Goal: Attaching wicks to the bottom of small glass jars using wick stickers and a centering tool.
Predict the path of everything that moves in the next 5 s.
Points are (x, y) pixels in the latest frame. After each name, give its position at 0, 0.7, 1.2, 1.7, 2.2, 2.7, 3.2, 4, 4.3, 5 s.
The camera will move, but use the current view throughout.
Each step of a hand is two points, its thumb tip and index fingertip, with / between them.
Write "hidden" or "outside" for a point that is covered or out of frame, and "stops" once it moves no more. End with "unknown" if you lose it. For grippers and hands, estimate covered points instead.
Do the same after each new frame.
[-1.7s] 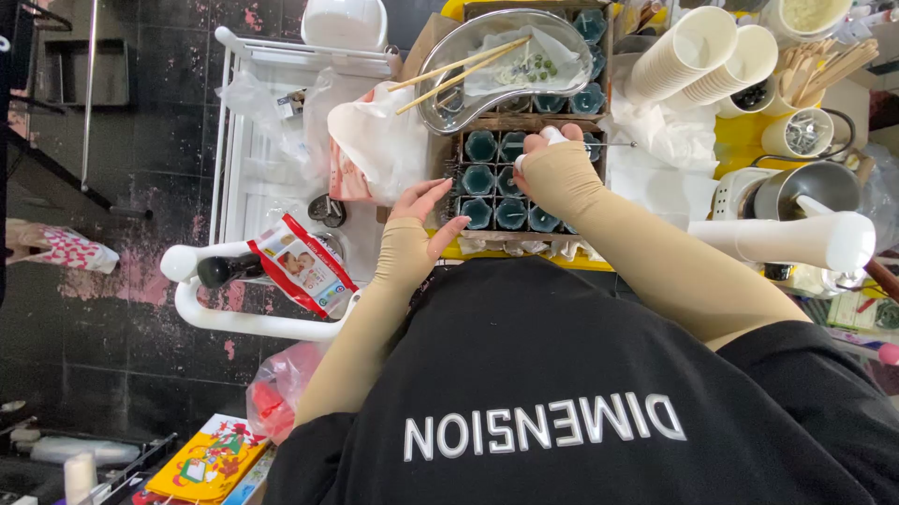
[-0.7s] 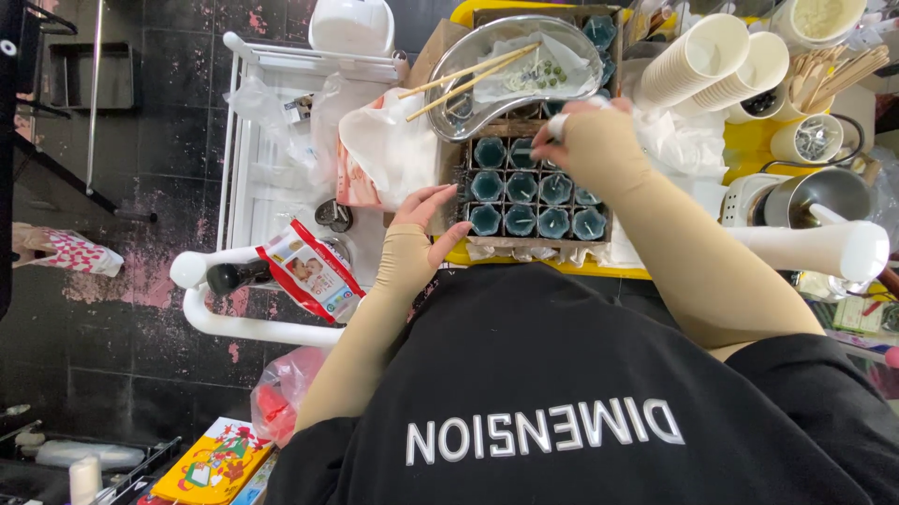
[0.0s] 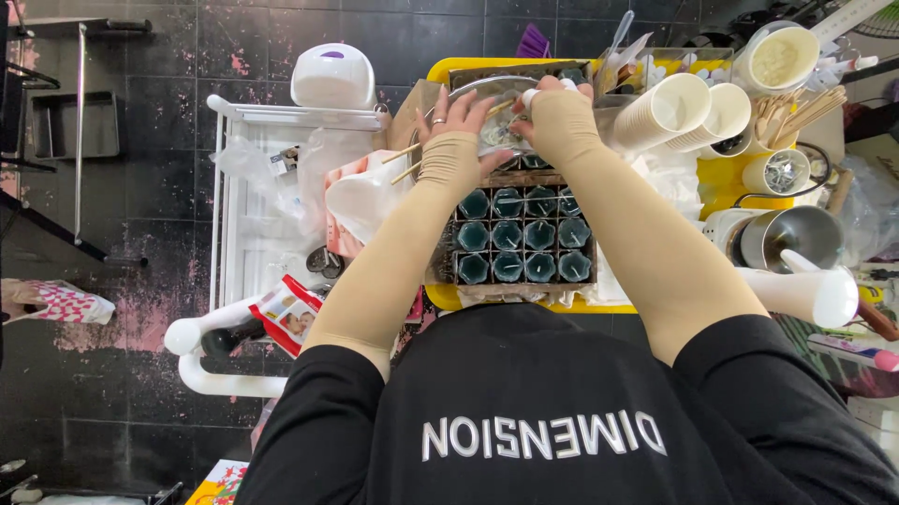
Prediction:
short white wick with metal tab: hidden hidden (526, 98) (526, 143) (509, 174) (588, 148) hidden hidden hidden (491, 217)
left hand: (509, 161)/(493, 99) (518, 178)/(486, 73) (521, 178)/(486, 71) (527, 166)/(522, 148) (513, 183)/(503, 173) (507, 192)/(502, 179) (548, 250)/(549, 229) (437, 255)/(427, 237) (434, 255)/(425, 238) (454, 248)/(446, 232)
right hand: (515, 131)/(520, 115) (512, 126)/(521, 123) (528, 102)/(538, 101) (540, 136)/(536, 139) (520, 170)/(536, 163) (598, 145)/(605, 145) (559, 182)/(569, 178) (476, 183)/(487, 182) (477, 183)/(484, 181) (530, 143)/(541, 128)

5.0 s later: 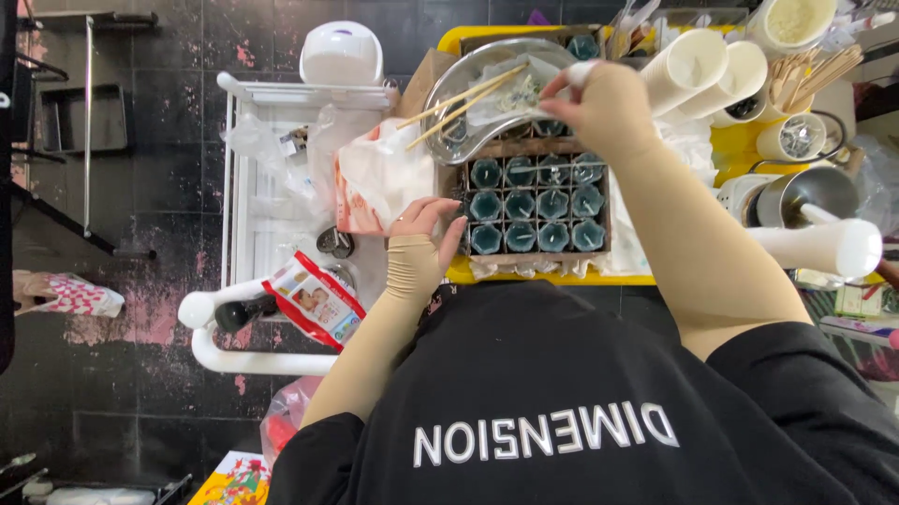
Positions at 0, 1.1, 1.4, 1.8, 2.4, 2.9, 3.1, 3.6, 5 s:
short white wick with metal tab: hidden hidden hidden (540, 94) (543, 98) (555, 89) (553, 91) (548, 91) (523, 182)
left hand: (462, 220)/(454, 205) (527, 168)/(509, 70) (528, 168)/(505, 69) (534, 119)/(527, 96) (533, 119)/(525, 111) (516, 111)/(508, 108) (516, 100)/(507, 102) (476, 120)/(467, 121) (527, 211)/(522, 194)
right hand: (539, 115)/(550, 100) (523, 123)/(535, 118) (533, 110)/(546, 107) (547, 93)/(557, 91) (547, 97)/(552, 95) (562, 83)/(568, 84) (559, 87)/(567, 87) (555, 84)/(563, 87) (529, 183)/(528, 183)

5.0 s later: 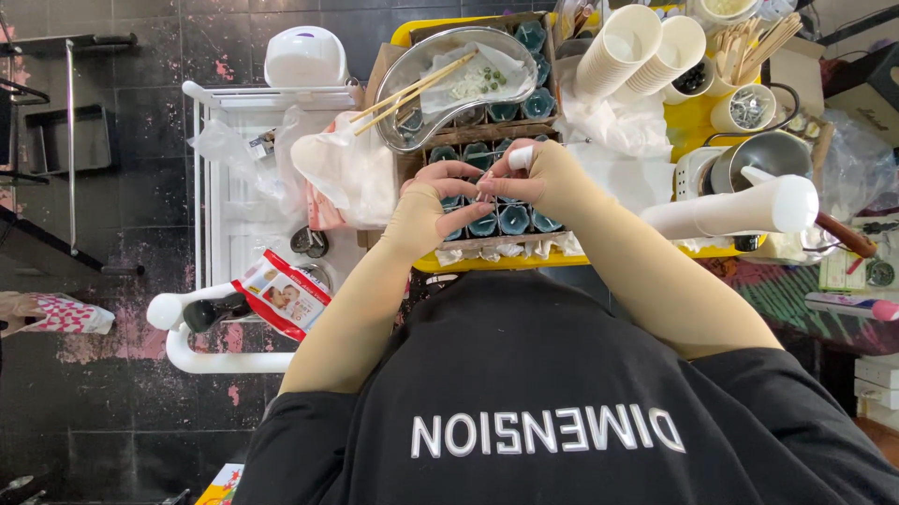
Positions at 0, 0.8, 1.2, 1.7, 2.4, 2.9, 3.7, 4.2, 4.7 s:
short white wick with metal tab: (482, 185) (480, 167) (478, 166) hidden hidden hidden hidden hidden hidden
short white wick with metal tab: (476, 195) (431, 171) (412, 174) (410, 181) (414, 183) (415, 183) (425, 187) (457, 199) (462, 213)
left hand: (488, 213)/(483, 197) (451, 185)/(448, 176) (437, 190)/(431, 179) (437, 196)/(434, 188) (442, 198)/(437, 190) (442, 199)/(436, 190) (451, 209)/(445, 197) (470, 229)/(464, 211) (471, 230)/(461, 215)
right hand: (486, 186)/(488, 186) (492, 175)/(503, 168) (494, 168)/(504, 165) (471, 189)/(477, 184) (470, 184)/(477, 178) (472, 191)/(482, 184) (475, 168)/(474, 156) (471, 205)/(467, 189) (479, 210)/(484, 204)

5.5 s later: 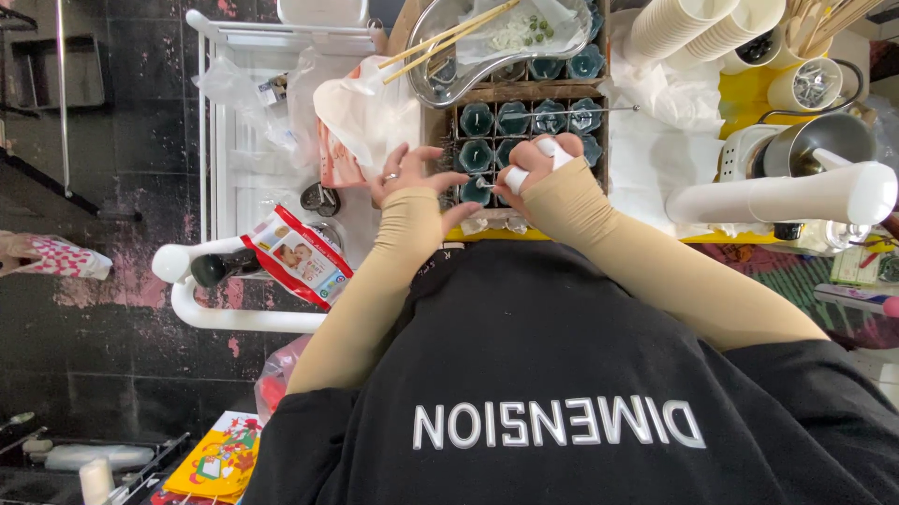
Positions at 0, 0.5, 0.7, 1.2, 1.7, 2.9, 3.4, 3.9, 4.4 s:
pair of wooden chopsticks: (447, 39) (447, 39) (447, 39) (447, 39) (447, 39) (431, 65) (435, 58) stops
short white wick with metal tab: (485, 184) hidden hidden hidden (469, 204) stops
left hand: (475, 214)/(463, 185) (461, 204)/(444, 172) (461, 206)/(444, 172) (460, 204)/(443, 171) (458, 203)/(441, 170) (425, 118)/(439, 113) (420, 92)/(432, 83) stops
right hand: (502, 192)/(512, 188) (490, 193)/(505, 192) (489, 194)/(500, 187) (500, 195)/(500, 198) (542, 192)/(513, 185) (457, 99)/(454, 83) (466, 93)/(456, 83) (471, 101)/(460, 84) (465, 102)/(462, 90)

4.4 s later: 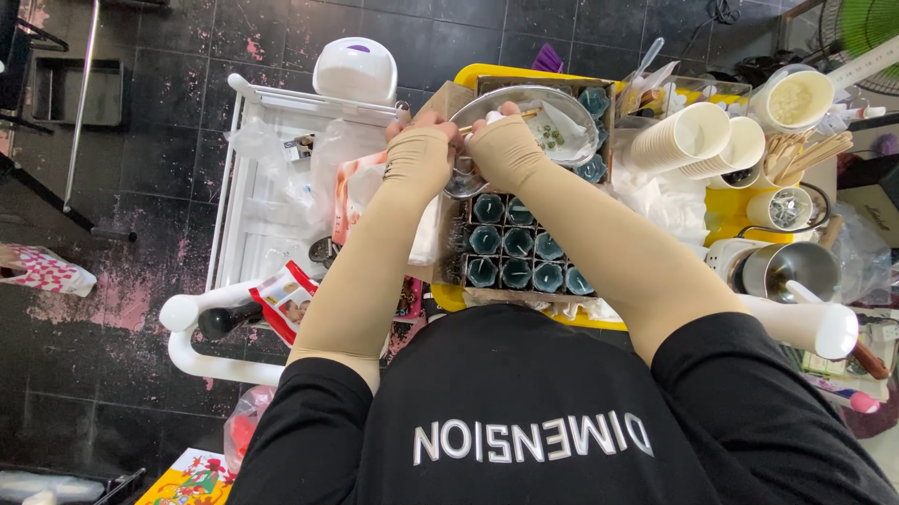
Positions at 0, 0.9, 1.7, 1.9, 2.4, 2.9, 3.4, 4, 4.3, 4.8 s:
long thin metal spatula tool: (590, 190) (590, 190) (590, 190) (590, 190) (590, 190) (586, 194) (583, 192) (627, 198) (640, 206) (632, 213)
pair of wooden chopsticks: (466, 129) (474, 125) (505, 109) stops
left hand: (450, 154)/(456, 150) (477, 153)/(467, 142) (501, 187)/(491, 179) (514, 210)/(510, 205) (528, 218)/(526, 211) (510, 232)/(506, 228) (507, 233)/(503, 229) (523, 193)/(521, 191) (516, 189)/(515, 187) (511, 187)/(517, 183)
right hand: (485, 163)/(482, 152) (492, 155)/(490, 151) (514, 194)/(521, 184) (523, 214)/(535, 206) (571, 219)/(578, 193) (638, 192)/(656, 193) (635, 179)/(653, 186) (747, 218)/(715, 195) (774, 234)/(736, 206) (768, 232)/(728, 204)

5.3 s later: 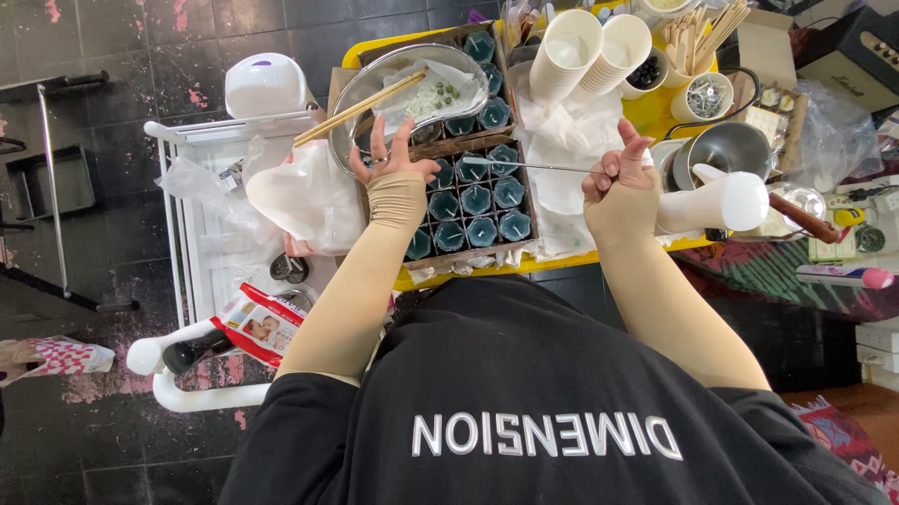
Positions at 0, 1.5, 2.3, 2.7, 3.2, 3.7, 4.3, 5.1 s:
long thin metal spatula tool: (539, 166) (554, 184) (552, 223) (783, 211) outside outside outside outside
left hand: (435, 171)/(418, 131) (493, 220)/(494, 210) (529, 246)/(538, 224) (697, 218)/(714, 183) (762, 264)/(755, 171) (725, 198)/(720, 124) (648, 180)/(642, 115) (653, 185)/(650, 145)
right hand: (653, 139)/(621, 123) (587, 138)/(594, 102) (577, 188)/(557, 201) (896, 173)/(810, 164) outside outside outside outside

